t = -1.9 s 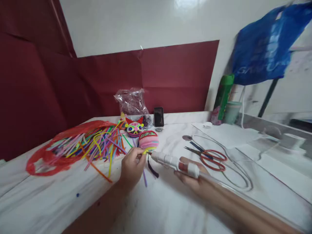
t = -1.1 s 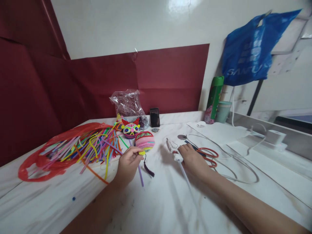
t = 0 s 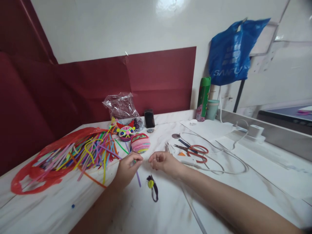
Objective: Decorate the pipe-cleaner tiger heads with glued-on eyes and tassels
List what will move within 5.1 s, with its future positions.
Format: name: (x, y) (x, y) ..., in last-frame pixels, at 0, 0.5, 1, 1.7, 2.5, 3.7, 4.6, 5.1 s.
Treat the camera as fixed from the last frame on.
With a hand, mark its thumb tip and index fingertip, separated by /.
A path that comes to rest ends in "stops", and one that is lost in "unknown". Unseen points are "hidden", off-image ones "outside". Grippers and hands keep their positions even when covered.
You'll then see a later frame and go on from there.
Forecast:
pink striped pipe-cleaner tiger head: (140, 143) (140, 143) (140, 143) (140, 143) (140, 143) (143, 155) (147, 155) (148, 156)
yellow pipe-cleaner coil with dark tassel: (151, 184) (151, 183) (151, 185) (149, 185) (165, 143) (157, 146) (157, 148) (156, 148)
left hand: (140, 160)/(141, 160) (140, 157)/(141, 156) (144, 162)/(145, 165) (142, 160)/(143, 163) (132, 145)/(130, 141) (145, 162)/(139, 147) (150, 163)/(143, 148) (150, 164)/(144, 149)
right hand: (149, 163)/(150, 161) (154, 180)/(155, 183) (153, 181)/(155, 180) (152, 188)/(151, 191) (167, 146)/(165, 143) (155, 145)/(159, 146) (155, 148)/(157, 149) (155, 149)/(157, 150)

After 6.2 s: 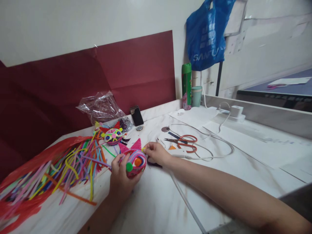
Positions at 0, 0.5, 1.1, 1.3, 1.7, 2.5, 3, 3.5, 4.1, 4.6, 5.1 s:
pink striped pipe-cleaner tiger head: (135, 161) (133, 160) (131, 162) (129, 161) (119, 161) (118, 160) (128, 163) (130, 164) (126, 164) (125, 164) (129, 160)
yellow pipe-cleaner coil with dark tassel: (144, 150) (142, 148) (142, 149) (140, 148) (131, 145) (132, 145) (141, 150) (143, 150) (144, 151) (144, 150) (144, 147)
left hand: (140, 168)/(129, 155) (138, 168)/(125, 155) (138, 169)/(126, 158) (137, 169)/(122, 156) (130, 166)/(110, 156) (128, 165)/(115, 156) (135, 169)/(124, 158) (137, 170)/(126, 159) (137, 172)/(114, 157) unknown
right hand: (143, 150)/(145, 151) (144, 147)/(144, 149) (144, 150)/(144, 153) (144, 145)/(143, 145) (142, 152)/(142, 149) (144, 153)/(147, 157) (145, 151)/(144, 149) (142, 153)/(144, 148) (138, 172)/(139, 145) (137, 175)/(140, 141) (139, 167)/(140, 145)

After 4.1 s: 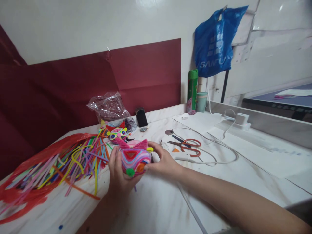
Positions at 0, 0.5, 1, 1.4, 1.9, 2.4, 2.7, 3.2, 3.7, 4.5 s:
yellow pipe-cleaner coil with dark tassel: (150, 150) (151, 149) (150, 146) (152, 151) (156, 155) stops
yellow pipe-cleaner coil: hidden hidden hidden hidden (119, 174) (120, 176) (120, 175) (120, 159) (138, 170) (135, 165)
right hand: (143, 169)/(145, 144) (143, 172)/(145, 141) (144, 165)/(145, 145) (146, 162)/(147, 145) (147, 160)/(151, 141) (148, 158)/(152, 141) (148, 158)/(152, 142) (155, 147)/(155, 140) (141, 173)/(142, 174) (141, 167)/(144, 166)

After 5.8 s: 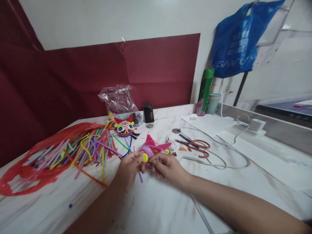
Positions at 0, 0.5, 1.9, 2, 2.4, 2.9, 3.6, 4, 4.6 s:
white hot glue gun: (175, 151) (175, 151) (175, 151) (175, 151) (175, 151) (175, 151) (175, 151) (180, 145) (189, 134)
yellow pipe-cleaner coil: (145, 158) (149, 161) (147, 161) (149, 161) (152, 159) (151, 161) (146, 159) (145, 158) (138, 153)
left hand: (144, 157)/(142, 158) (150, 163)/(147, 160) (149, 159)/(146, 163) (151, 162)/(148, 164) (150, 162)/(147, 157) (149, 162)/(147, 165) (145, 158)/(141, 161) (145, 157)/(142, 159) (140, 153)/(137, 156)
right hand: (150, 163)/(151, 166) (149, 163)/(153, 167) (151, 160)/(153, 162) (150, 162)/(153, 163) (152, 157)/(155, 161) (151, 160)/(154, 165) (179, 134)/(178, 135) unknown

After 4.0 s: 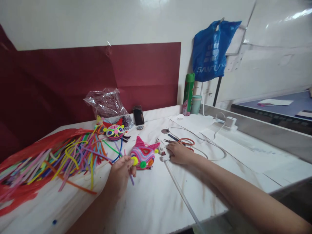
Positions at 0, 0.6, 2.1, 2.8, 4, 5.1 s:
white hot glue gun: (168, 145) (175, 134) (155, 162) stops
yellow pipe-cleaner coil: (134, 161) (128, 156) stops
left hand: (135, 160)/(132, 162) (130, 156)/(128, 160) stops

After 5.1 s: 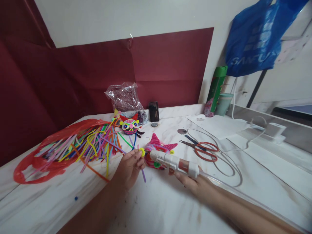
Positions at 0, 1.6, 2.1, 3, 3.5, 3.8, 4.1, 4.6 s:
white hot glue gun: (174, 162) (173, 164) (192, 134) (185, 144) (184, 140) stops
pink striped pipe-cleaner tiger head: (157, 151) (157, 151) (157, 151) (157, 151) (156, 154) (154, 155) stops
yellow pipe-cleaner coil with dark tassel: (172, 151) (172, 151) (172, 151) (172, 151) (169, 148) (167, 147) stops
yellow pipe-cleaner coil: (142, 152) (142, 152) (137, 148) (144, 152) (142, 150) (140, 147) stops
left hand: (144, 153)/(140, 155) (143, 153)/(139, 156) (140, 149)/(135, 151) (146, 153)/(145, 150) (143, 150)/(141, 150) (141, 148)/(140, 145) stops
right hand: (175, 172)/(170, 172) (174, 175)/(171, 176) (190, 140)/(186, 143) (179, 152)/(173, 144) (162, 152)/(159, 148) (159, 155)/(155, 146) (159, 152)/(155, 147) (158, 155)/(154, 149)

